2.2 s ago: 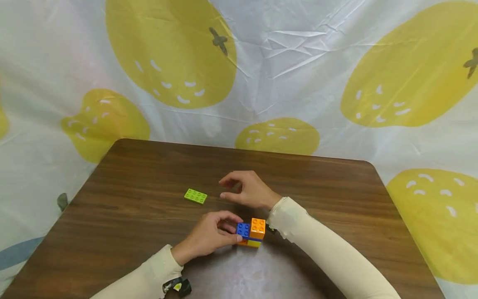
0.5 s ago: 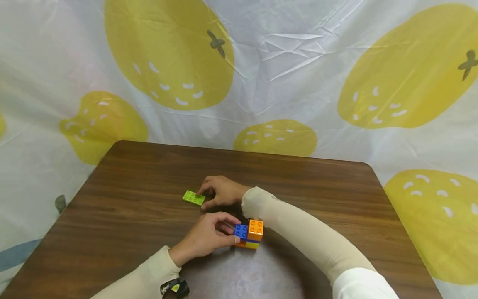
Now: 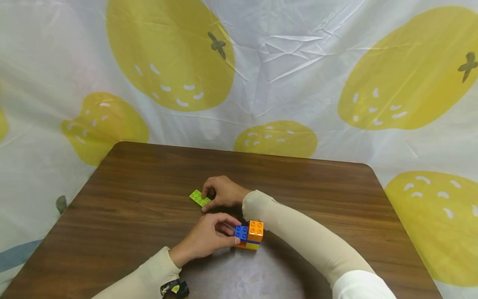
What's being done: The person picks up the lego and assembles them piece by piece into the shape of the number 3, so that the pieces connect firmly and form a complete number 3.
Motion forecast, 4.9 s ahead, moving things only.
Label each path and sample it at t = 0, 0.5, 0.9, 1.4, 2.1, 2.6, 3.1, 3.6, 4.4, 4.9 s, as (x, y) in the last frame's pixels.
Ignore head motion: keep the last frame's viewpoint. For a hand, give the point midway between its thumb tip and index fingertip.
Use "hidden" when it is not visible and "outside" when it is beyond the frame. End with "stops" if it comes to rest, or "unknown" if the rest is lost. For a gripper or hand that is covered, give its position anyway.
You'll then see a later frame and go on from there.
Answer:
lime green flat lego plate: (200, 199) (198, 200) (200, 199) (204, 192) (215, 193) (226, 199) (236, 208) (242, 213) (245, 219) (247, 222)
right hand: (208, 201) (207, 197) (210, 196) (213, 190) (224, 193) (235, 198) (245, 206) (250, 213) (253, 220) (255, 222)

